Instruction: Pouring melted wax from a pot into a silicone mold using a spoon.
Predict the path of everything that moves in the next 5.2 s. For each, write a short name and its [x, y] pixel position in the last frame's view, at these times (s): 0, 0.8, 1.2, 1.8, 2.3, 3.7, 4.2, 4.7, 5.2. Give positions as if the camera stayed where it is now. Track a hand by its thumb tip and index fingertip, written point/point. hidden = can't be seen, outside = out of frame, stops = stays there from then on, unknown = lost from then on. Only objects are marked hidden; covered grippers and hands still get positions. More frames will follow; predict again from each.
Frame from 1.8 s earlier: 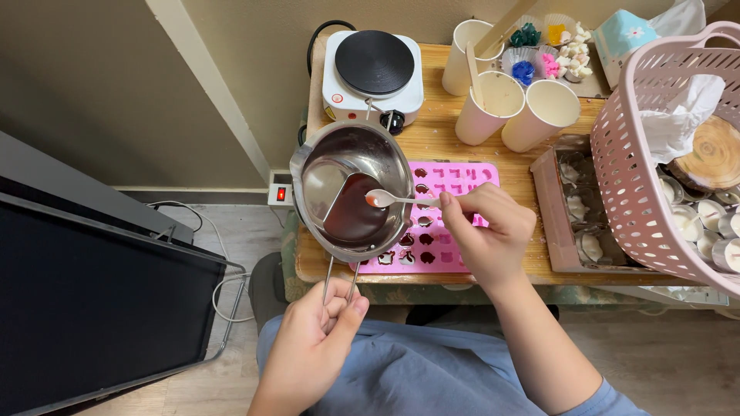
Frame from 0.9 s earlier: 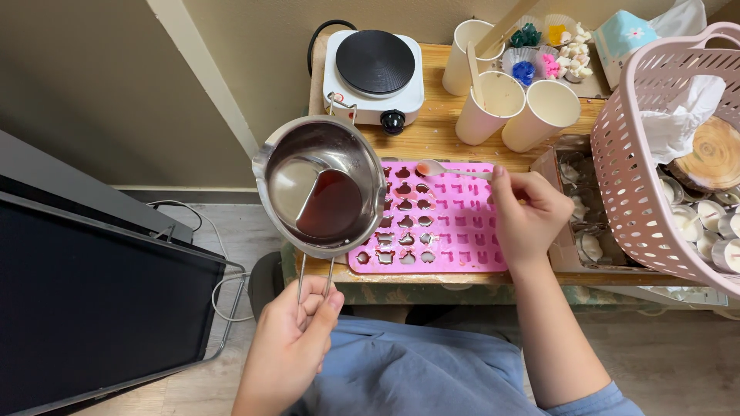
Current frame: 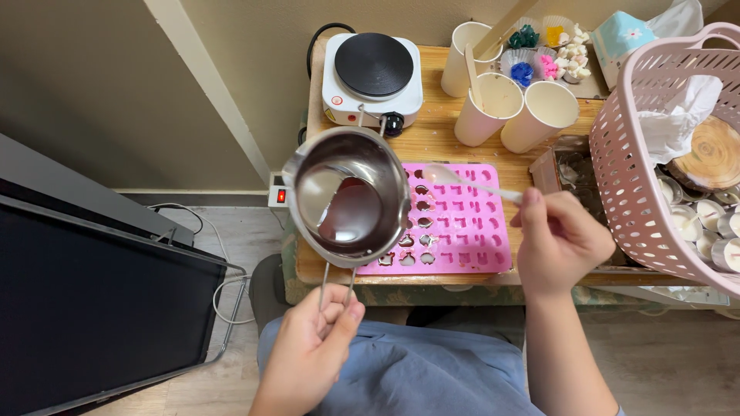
stainless steel melting pot: [348, 196] [372, 199] [375, 200] [362, 195] [353, 190] [355, 195] [365, 199] [380, 205] [373, 204]
small white plastic spoon: [472, 184] [416, 227] [423, 226] [483, 237] [489, 258] [479, 267] [486, 233] [434, 230] [455, 229]
left hand: [359, 307]/[358, 311] [377, 312]/[371, 318] [379, 314]/[374, 318] [369, 309]/[368, 313] [362, 306]/[361, 310] [363, 310]/[362, 314] [371, 313]/[368, 317] [382, 321]/[376, 323] [376, 321]/[372, 321]
right hand: [532, 191]/[523, 206] [461, 223]/[459, 236] [476, 213]/[469, 228] [547, 232]/[538, 247] [547, 256]/[538, 268] [512, 276]/[525, 285] [547, 241]/[548, 255] [475, 232]/[482, 241] [517, 217]/[510, 230]

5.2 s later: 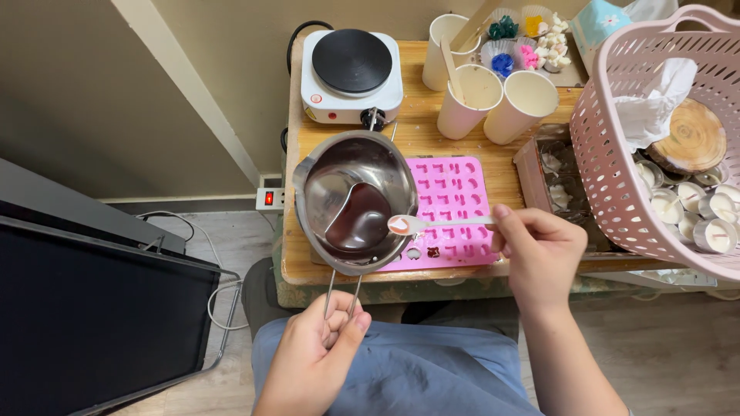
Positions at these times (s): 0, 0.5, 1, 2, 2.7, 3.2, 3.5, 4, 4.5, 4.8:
stainless steel melting pot: [356, 202] [331, 199] [333, 201] [362, 205] [371, 207] [369, 204] [358, 198] [344, 196] stops
small white plastic spoon: [441, 223] [477, 248] [478, 258] [440, 215] [419, 221] [444, 214] [474, 221] [474, 243] [472, 239] [468, 240]
left hand: [363, 320]/[360, 320] [344, 316]/[345, 310] [346, 316]/[346, 314] [365, 319]/[364, 316] [376, 322]/[371, 323] [371, 321]/[370, 319] [365, 314]/[363, 315] [354, 312]/[354, 308] [355, 312]/[354, 316] [353, 313]/[353, 314]
right hand: [500, 209]/[495, 222] [534, 241]/[529, 254] [529, 257]/[533, 274] [492, 218]/[494, 228] [470, 204]/[465, 224] [503, 202]/[495, 218] [537, 212]/[527, 227] [532, 241]/[523, 251] [521, 238]/[520, 249] [509, 244]/[517, 253]

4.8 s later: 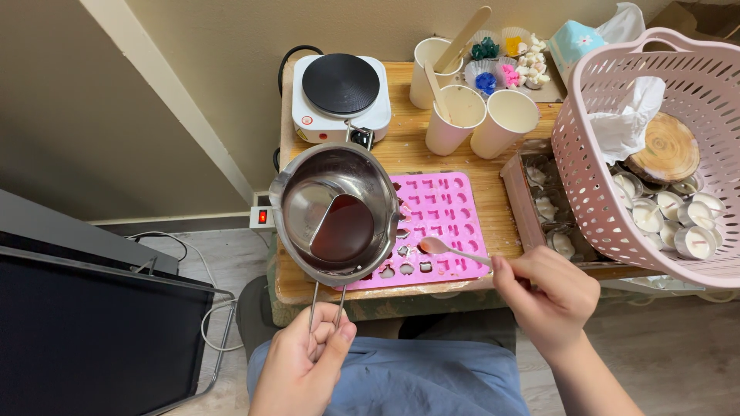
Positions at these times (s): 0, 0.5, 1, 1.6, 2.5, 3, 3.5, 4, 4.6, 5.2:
stainless steel melting pot: [336, 214] [338, 215] [346, 217] [357, 218] [334, 213] [338, 215] [357, 218] [361, 219] [357, 218] [328, 213]
small white plastic spoon: [457, 252] [453, 257] [447, 238] [412, 233] [458, 250] [465, 246] [423, 228] [409, 232] [423, 228] [459, 229]
left hand: [347, 328]/[347, 330] [350, 327]/[348, 330] [357, 329]/[355, 331] [363, 333]/[359, 334] [349, 326]/[347, 328] [351, 327]/[349, 331] [365, 331]/[361, 333] [369, 334]/[363, 335] [365, 333]/[361, 333] [343, 325]/[344, 327]
right hand: [496, 255]/[504, 264] [485, 271]/[494, 275] [496, 245]/[503, 252] [456, 229]/[459, 241] [502, 254]/[508, 271] [517, 249]/[518, 266] [470, 234]/[474, 242] [446, 222]/[443, 233] [475, 214]/[470, 232] [514, 220]/[505, 236]

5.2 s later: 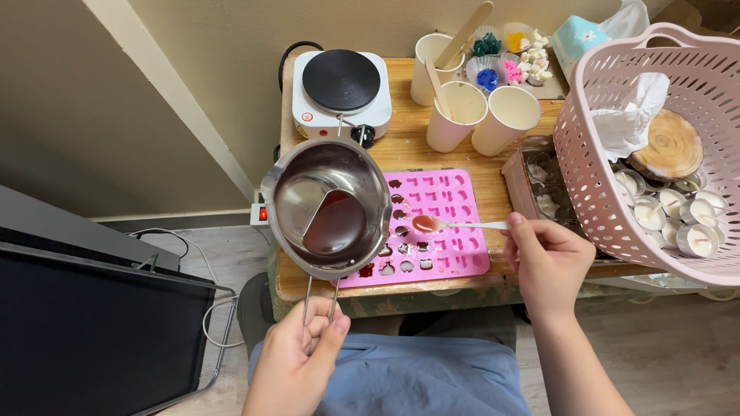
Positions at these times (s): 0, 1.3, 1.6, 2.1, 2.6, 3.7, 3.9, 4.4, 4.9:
stainless steel melting pot: [328, 208] [330, 208] [330, 209] [329, 208] [330, 207] [329, 208] [330, 208] [346, 210] [364, 213]
small white plastic spoon: [460, 225] [450, 232] [447, 234] [453, 231] [450, 233] [454, 230] [453, 232] [460, 221] [409, 233]
left hand: [343, 320]/[344, 322] [344, 322]/[343, 324] [344, 321]/[343, 325] [343, 321]/[342, 325] [344, 320]/[343, 324] [344, 322]/[345, 323] [344, 321]/[344, 323] [357, 324]/[355, 326] [371, 329]/[365, 328]
right hand: [515, 216]/[506, 232] [485, 241]/[493, 247] [480, 245]/[488, 249] [489, 239]/[497, 246] [485, 238]/[493, 247] [490, 239]/[498, 246] [487, 243]/[495, 252] [520, 233]/[515, 246] [452, 232]/[450, 238]

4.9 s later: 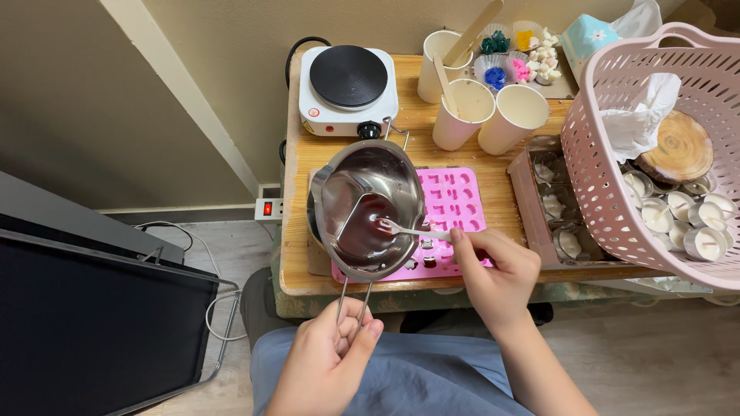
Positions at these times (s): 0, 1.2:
stainless steel melting pot: [369, 210] [344, 203]
small white plastic spoon: [414, 231] [456, 212]
left hand: [375, 327]/[369, 325] [356, 317]/[351, 322]
right hand: [457, 231]/[455, 237] [511, 204]/[504, 219]

